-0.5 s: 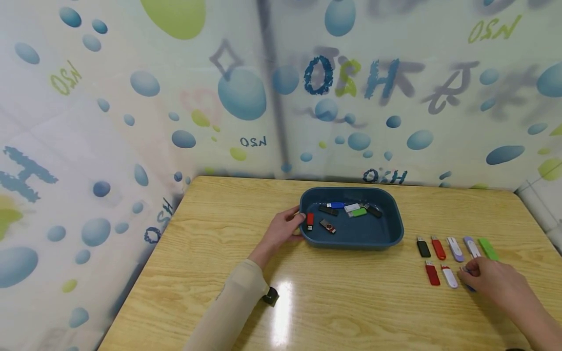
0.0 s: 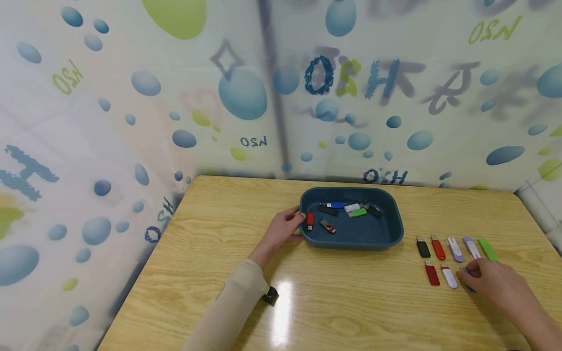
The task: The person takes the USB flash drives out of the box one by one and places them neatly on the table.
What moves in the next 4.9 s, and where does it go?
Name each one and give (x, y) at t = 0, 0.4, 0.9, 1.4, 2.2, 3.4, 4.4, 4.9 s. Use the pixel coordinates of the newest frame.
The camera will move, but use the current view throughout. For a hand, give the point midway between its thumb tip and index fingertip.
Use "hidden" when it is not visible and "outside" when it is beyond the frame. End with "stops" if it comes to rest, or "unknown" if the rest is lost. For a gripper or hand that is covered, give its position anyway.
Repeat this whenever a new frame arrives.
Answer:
black USB flash drive: (373, 211) (373, 211) (373, 211) (373, 211) hidden hidden (373, 203) (382, 202)
right hand: (460, 278) (465, 258) (423, 224) (382, 209) (363, 207) (365, 209) (372, 209) (376, 207)

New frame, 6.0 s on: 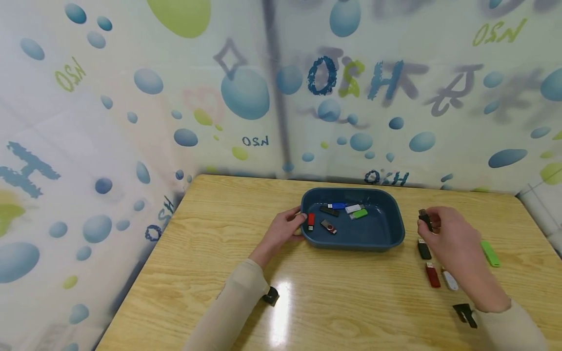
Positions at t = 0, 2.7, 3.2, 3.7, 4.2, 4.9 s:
black USB flash drive: (426, 219) hidden hidden (487, 284) stops

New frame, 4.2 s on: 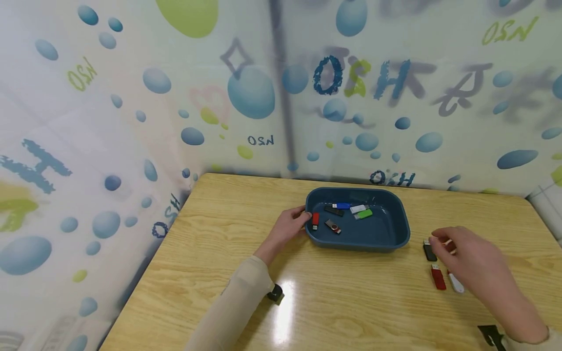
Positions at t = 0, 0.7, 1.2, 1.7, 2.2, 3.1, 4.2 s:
dark red and silver swivel USB flash drive: (334, 226) (334, 226) (333, 227) (336, 229) (339, 229) (339, 229) (362, 220)
right hand: (426, 241) (349, 228) (328, 230) (327, 229) (334, 230) (333, 233) (355, 225)

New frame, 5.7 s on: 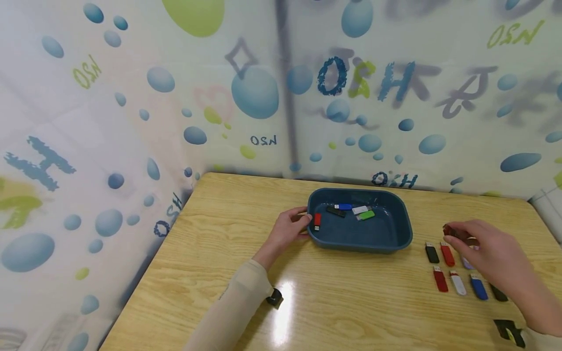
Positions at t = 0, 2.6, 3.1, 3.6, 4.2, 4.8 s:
dark red and silver swivel USB flash drive: (451, 231) hidden hidden (516, 289) stops

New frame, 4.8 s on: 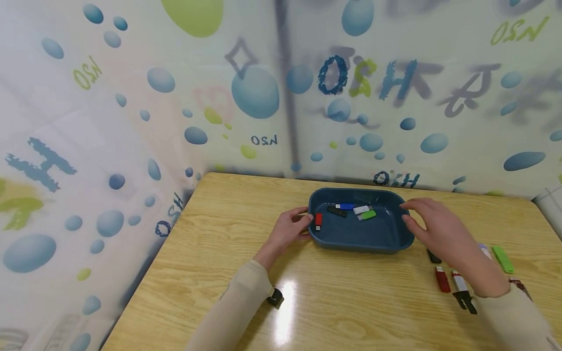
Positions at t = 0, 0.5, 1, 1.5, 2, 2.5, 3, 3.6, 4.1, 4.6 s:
green USB flash drive: (368, 214) (368, 214) (366, 215) (364, 216) (363, 217) (364, 220) (365, 219) (381, 209) (406, 204) (427, 203)
right hand: (398, 215) (371, 215) (359, 218) (356, 220) (358, 221) (359, 223) (360, 221) (375, 212) (398, 209) (420, 208)

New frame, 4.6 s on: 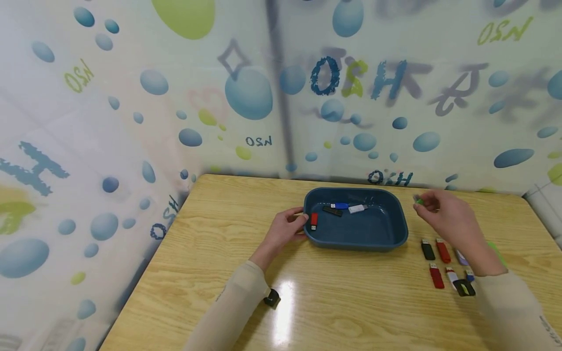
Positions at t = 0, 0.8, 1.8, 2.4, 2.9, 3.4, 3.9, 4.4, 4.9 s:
green USB flash drive: (420, 201) (422, 216) (420, 229) stops
right hand: (413, 206) (417, 222) (418, 227) (416, 226) (401, 200) (347, 212) (316, 225) (310, 225) (313, 229)

